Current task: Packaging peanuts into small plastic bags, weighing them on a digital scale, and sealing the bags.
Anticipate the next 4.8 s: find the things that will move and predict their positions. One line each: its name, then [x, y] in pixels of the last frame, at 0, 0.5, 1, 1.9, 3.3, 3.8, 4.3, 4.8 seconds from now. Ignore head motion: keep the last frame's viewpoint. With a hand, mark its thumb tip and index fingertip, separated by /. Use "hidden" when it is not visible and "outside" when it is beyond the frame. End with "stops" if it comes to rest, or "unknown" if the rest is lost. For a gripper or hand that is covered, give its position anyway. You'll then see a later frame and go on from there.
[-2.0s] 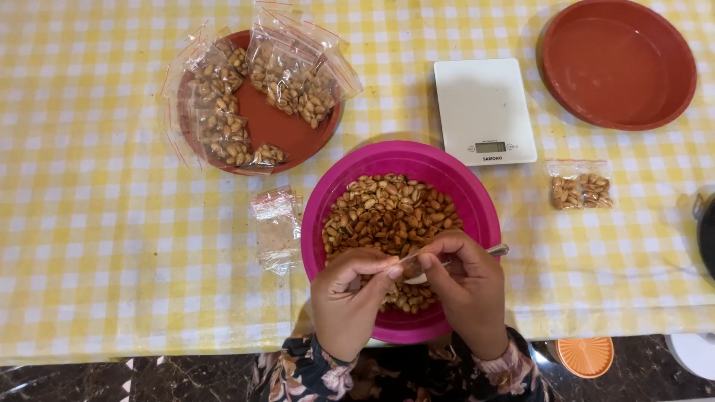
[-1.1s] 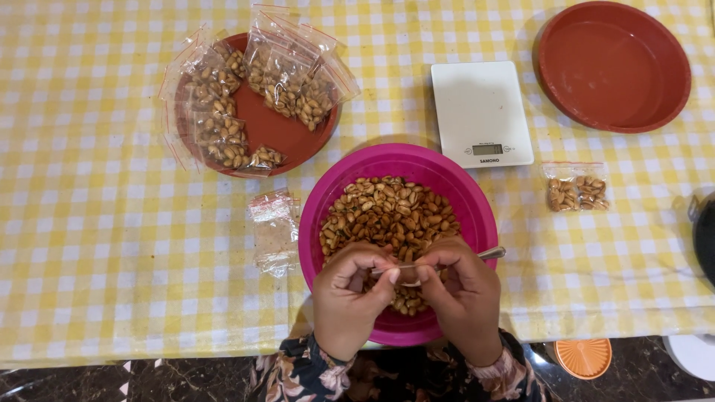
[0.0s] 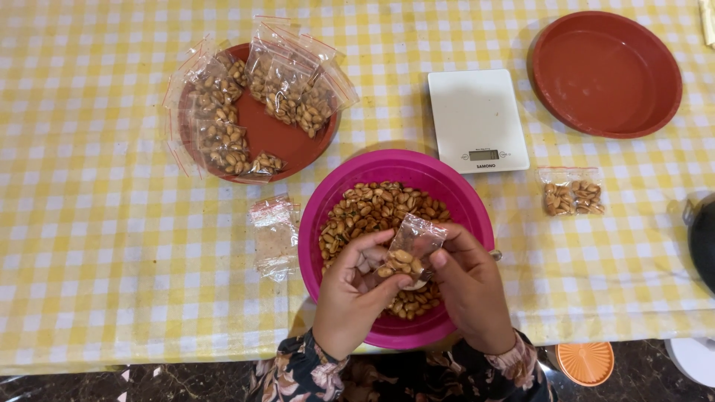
small zip bag of peanuts: [410, 252] [410, 253] [526, 176] [481, 104] [481, 103] [481, 104] [482, 102] [458, 158]
left hand: [409, 280]/[391, 233] [403, 273]/[396, 253] [403, 286]/[386, 251] [393, 276]/[385, 252] [390, 273]/[390, 257] [389, 272]/[391, 258] [389, 272]/[391, 258] [386, 271]/[379, 242]
right hand: [432, 254]/[423, 237] [414, 265]/[412, 239] [550, 174]/[531, 188] [493, 95]/[498, 96] [551, 84]/[534, 97] [510, 101]/[505, 87] [504, 98]/[495, 90] [492, 151]/[484, 139]

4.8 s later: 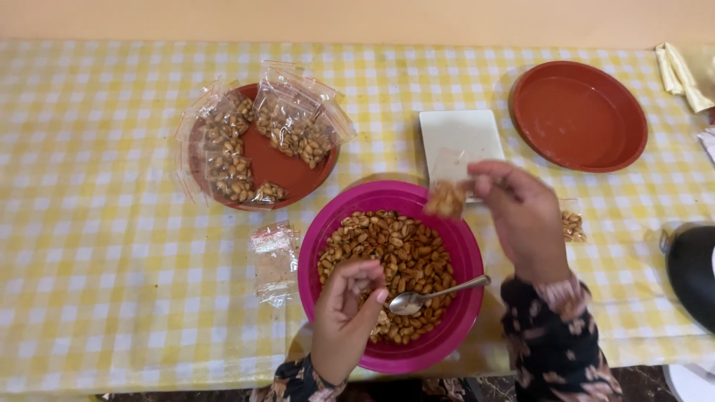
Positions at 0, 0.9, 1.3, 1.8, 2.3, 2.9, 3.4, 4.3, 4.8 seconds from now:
small zip bag of peanuts: [448, 188] [401, 273] [403, 274] [401, 281] [396, 288] [392, 286] [394, 285] [390, 283] [387, 295]
left hand: [383, 292]/[376, 264] [394, 296]/[388, 288] [384, 295]/[378, 286] [384, 292]/[381, 289] [386, 293]/[384, 289] [395, 296]/[389, 294] [398, 298]/[390, 281] [384, 289]/[382, 282] [407, 302]/[400, 289]
right hand: [478, 181]/[471, 171] [406, 287]/[410, 262] [405, 292]/[407, 267] [408, 291]/[408, 270] [409, 289]/[405, 276] [420, 278]/[413, 276] [422, 280]/[420, 268] [396, 297]/[400, 274] [412, 281]/[411, 280]

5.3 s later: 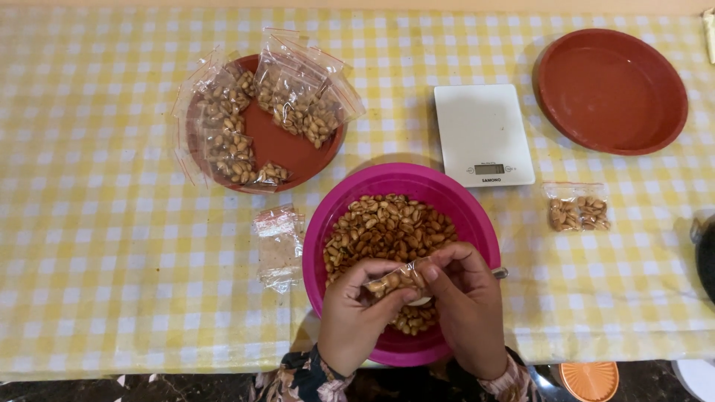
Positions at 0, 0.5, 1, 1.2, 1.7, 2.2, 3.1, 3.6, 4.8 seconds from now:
small zip bag of peanuts: [397, 280] [392, 283] [409, 274] [414, 279] [418, 277] [424, 277] [398, 264] [403, 267] [631, 207]
left hand: [415, 292]/[403, 269] [410, 287]/[406, 271] [410, 287]/[402, 250] [398, 280]/[405, 269] [413, 292]/[407, 266] [412, 287]/[408, 281] [394, 278]/[395, 272] [399, 281]/[397, 281] [387, 282]/[379, 255]
right hand: [427, 267]/[435, 261] [418, 275]/[423, 269] [440, 267]/[446, 260] [444, 263]/[449, 257] [449, 262]/[458, 258] [453, 262]/[458, 244] [398, 289]/[403, 256] [401, 291]/[407, 265] [642, 210]/[646, 205]

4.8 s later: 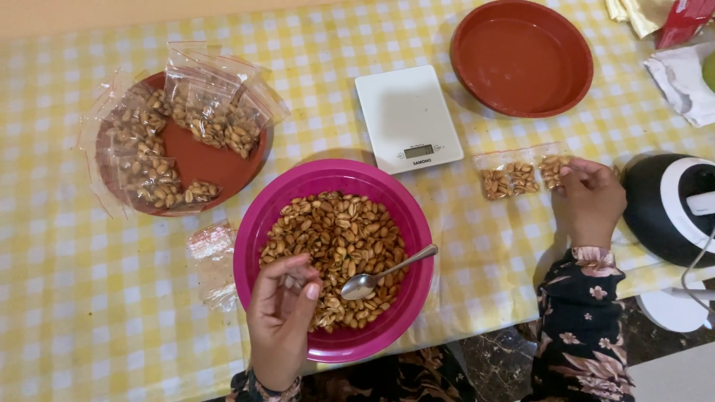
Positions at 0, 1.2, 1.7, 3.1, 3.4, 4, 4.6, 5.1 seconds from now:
small zip bag with few peanuts: [199, 194] [199, 194] [199, 194] [199, 194] [199, 194] [199, 194] [197, 195] [275, 261]
left hand: [316, 285]/[306, 259] [313, 284]/[311, 261] [312, 285]/[311, 261] [311, 286]/[313, 266] [314, 287]/[315, 266] [256, 311]/[257, 311] [182, 209]/[194, 219] [270, 250]/[266, 220]
right hand: [565, 168]/[569, 163] [542, 178]/[540, 152] [519, 185]/[518, 160] [586, 173]/[589, 146] [555, 200]/[544, 175] [312, 337]/[312, 343] [314, 329]/[303, 330] [335, 311]/[336, 265]

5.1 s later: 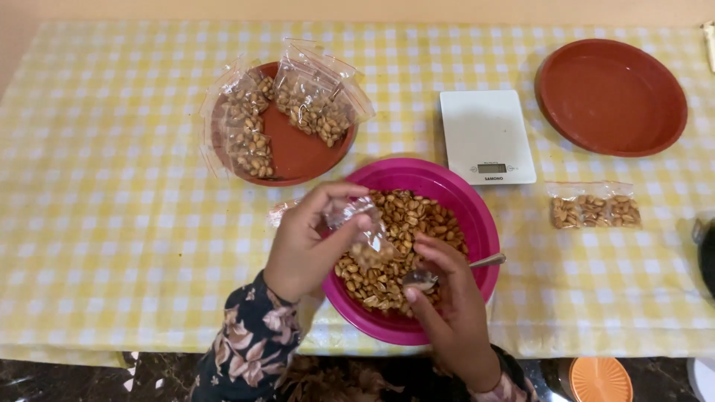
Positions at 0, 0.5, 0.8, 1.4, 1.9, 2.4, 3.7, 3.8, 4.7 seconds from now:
small zip bag with few peanuts: [362, 232] [432, 229] [428, 234] [411, 247] [414, 247] [409, 249] [418, 241] [414, 242] [399, 243]
left hand: [367, 219]/[366, 194] [417, 261]/[413, 233] [411, 252]/[409, 244] [418, 259]/[410, 235] [412, 261]/[398, 224] [389, 246]/[381, 231] [419, 263]/[412, 255] [415, 259]/[409, 253] [406, 255]/[404, 257]
right hand: [411, 287]/[417, 247] [430, 255]/[429, 242] [439, 243]/[427, 232] [425, 255]/[423, 252] [455, 242]/[447, 240] [449, 243]/[445, 242] [413, 265]/[419, 272] [412, 265]/[416, 268] [412, 263]/[413, 262]

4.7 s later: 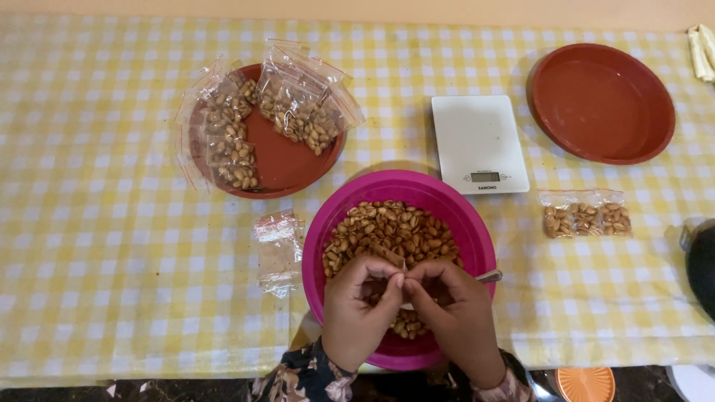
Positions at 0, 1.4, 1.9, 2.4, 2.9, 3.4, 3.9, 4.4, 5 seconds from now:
small zip bag with few peanuts: [392, 261] [413, 294] [411, 291] [515, 150] [480, 136] stops
left hand: [401, 277]/[399, 279] [431, 298]/[419, 276] [419, 296]/[419, 259] [427, 296]/[395, 243] [422, 291]/[399, 243] [418, 287]/[402, 247] [433, 292]/[428, 276] [428, 287]/[424, 262] [418, 281]/[415, 252]
right hand: [407, 283]/[407, 281] [431, 285]/[430, 271] [404, 308]/[412, 293] [541, 140]/[539, 139] [510, 131]/[503, 127] [545, 138]/[540, 134] [537, 141]/[537, 141] [537, 150]/[534, 142] [512, 145]/[517, 148]

